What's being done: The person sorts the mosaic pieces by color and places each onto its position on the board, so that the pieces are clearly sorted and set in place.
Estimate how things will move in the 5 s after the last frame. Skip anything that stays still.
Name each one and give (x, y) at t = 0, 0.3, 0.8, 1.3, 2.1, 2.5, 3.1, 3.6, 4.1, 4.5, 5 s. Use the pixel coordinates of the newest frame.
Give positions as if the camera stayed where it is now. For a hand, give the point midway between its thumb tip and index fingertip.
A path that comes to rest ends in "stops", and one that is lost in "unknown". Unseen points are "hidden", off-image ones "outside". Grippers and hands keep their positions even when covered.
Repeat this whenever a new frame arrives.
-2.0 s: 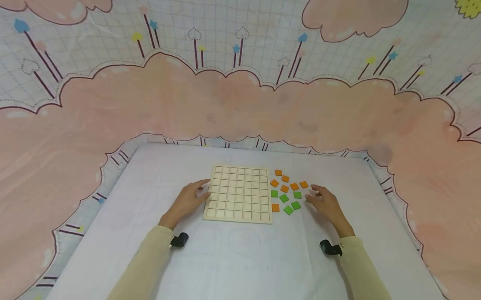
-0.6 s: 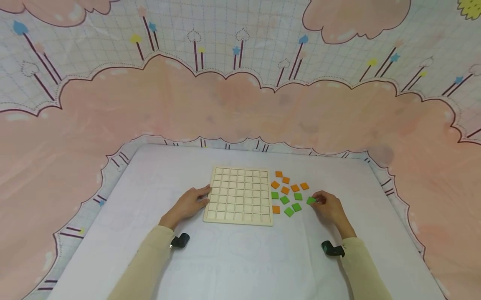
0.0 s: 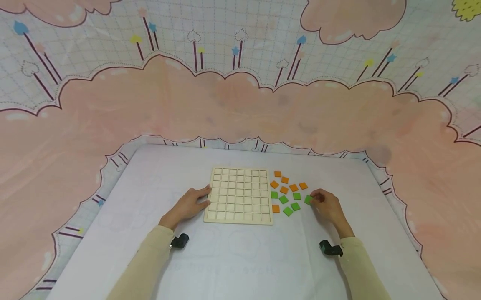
green square tile: (308, 200) (307, 196) (297, 192) (289, 190) (269, 191) (255, 191) (240, 190) (227, 191) (218, 191) (215, 192) (215, 194)
right hand: (306, 198) (304, 194) (295, 190) (286, 189) (266, 189) (251, 190) (236, 189) (224, 189) (214, 188) (212, 189) (211, 191)

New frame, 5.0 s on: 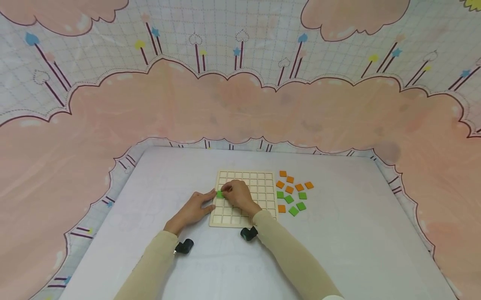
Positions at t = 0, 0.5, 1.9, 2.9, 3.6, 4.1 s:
right hand: (217, 192) (216, 191) (247, 193) (285, 192) (298, 200) (296, 202)

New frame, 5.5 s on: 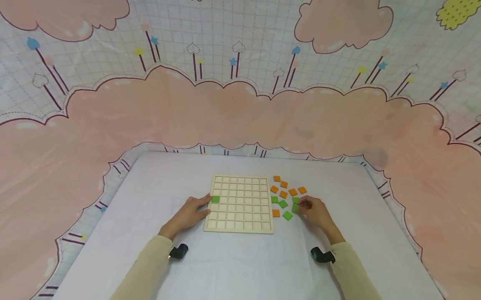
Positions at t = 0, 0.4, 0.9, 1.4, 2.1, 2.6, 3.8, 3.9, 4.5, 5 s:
green square tile: (295, 208) (290, 202) (280, 199) (264, 199) (248, 201) (238, 200) (224, 199) stops
right hand: (293, 207) (287, 201) (278, 197) (261, 198) (245, 199) (235, 199) (221, 197) stops

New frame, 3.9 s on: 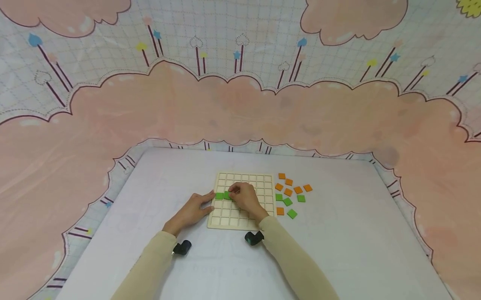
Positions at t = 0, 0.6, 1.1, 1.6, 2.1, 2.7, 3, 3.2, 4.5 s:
right hand: (224, 193) (224, 194) (224, 191) (227, 188) (238, 190) (260, 195) (270, 198) (275, 200) (288, 211)

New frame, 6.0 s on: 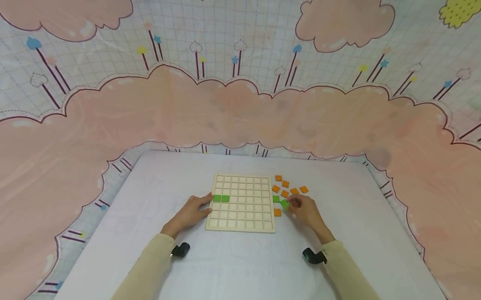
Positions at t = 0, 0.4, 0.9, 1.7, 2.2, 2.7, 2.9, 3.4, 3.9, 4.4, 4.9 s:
green square tile: (286, 204) (277, 199) (270, 198) (252, 196) (242, 198) (235, 197) stops
right hand: (282, 205) (273, 200) (264, 197) (246, 194) (237, 196) (231, 194) (230, 195) (230, 196) (229, 196) (231, 193) (239, 192)

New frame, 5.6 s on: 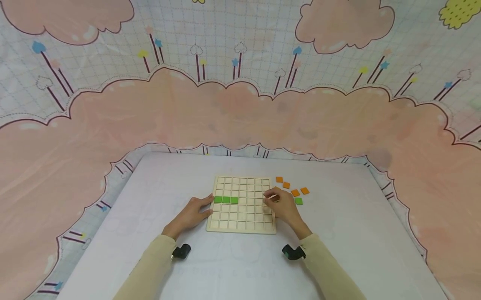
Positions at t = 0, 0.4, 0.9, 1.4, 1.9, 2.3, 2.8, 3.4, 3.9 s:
right hand: (258, 197) (268, 197) (282, 197) (291, 199) (296, 199) (294, 201) (295, 202) (296, 199) (292, 195)

